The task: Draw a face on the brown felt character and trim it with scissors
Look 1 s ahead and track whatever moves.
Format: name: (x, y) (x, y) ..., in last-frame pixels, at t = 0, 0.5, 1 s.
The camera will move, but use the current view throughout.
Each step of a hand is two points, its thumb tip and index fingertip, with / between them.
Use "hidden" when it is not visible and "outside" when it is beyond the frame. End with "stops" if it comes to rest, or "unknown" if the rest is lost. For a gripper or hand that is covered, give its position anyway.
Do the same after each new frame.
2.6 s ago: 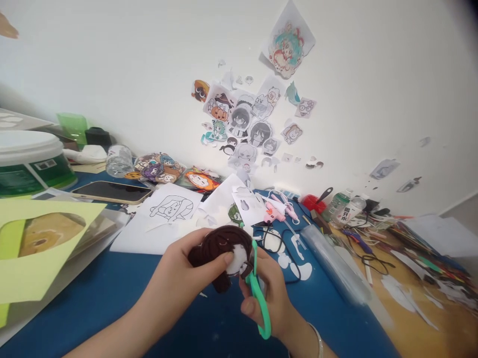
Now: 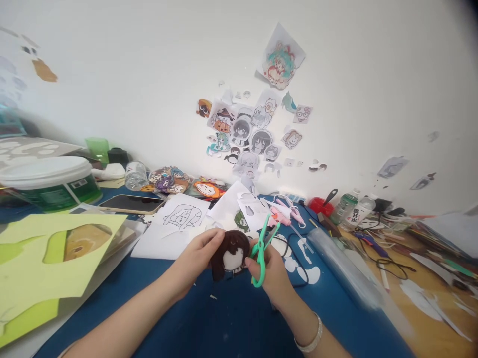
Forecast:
brown felt character: (230, 254) (218, 248) (218, 249)
green scissors: (262, 251) (273, 239) (277, 238)
left hand: (230, 230)/(234, 240) (225, 223)/(220, 242) (214, 223)/(216, 234)
right hand: (244, 259)/(247, 250) (275, 243)/(277, 222) (283, 244)/(279, 237)

